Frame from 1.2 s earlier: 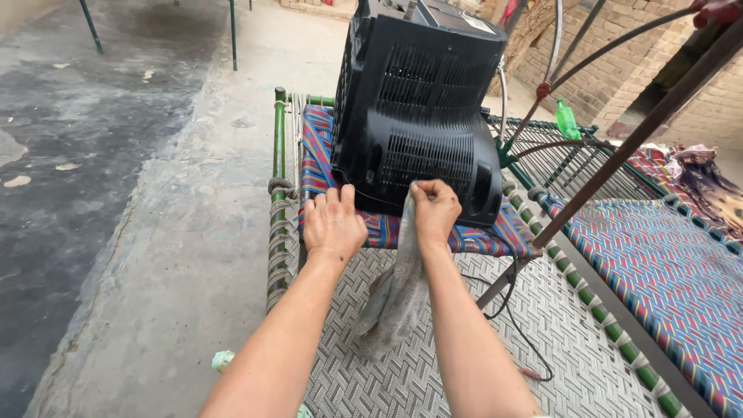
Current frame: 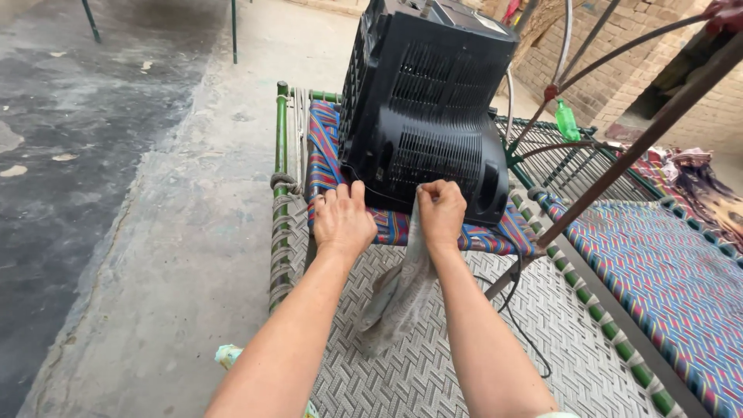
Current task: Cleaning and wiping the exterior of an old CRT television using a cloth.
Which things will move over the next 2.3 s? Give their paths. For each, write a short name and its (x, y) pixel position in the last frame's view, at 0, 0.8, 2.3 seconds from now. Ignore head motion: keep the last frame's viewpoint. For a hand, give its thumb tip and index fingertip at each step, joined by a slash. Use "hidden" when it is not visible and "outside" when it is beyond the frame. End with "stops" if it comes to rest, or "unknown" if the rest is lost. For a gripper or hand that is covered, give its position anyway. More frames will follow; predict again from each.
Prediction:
grey cleaning cloth: (401, 290) (408, 281) (351, 267)
left hand: (363, 210)/(356, 191) (381, 207)/(379, 192) (349, 182)/(350, 182)
right hand: (423, 186)/(427, 185) (411, 196)/(415, 196) (402, 254)/(408, 208)

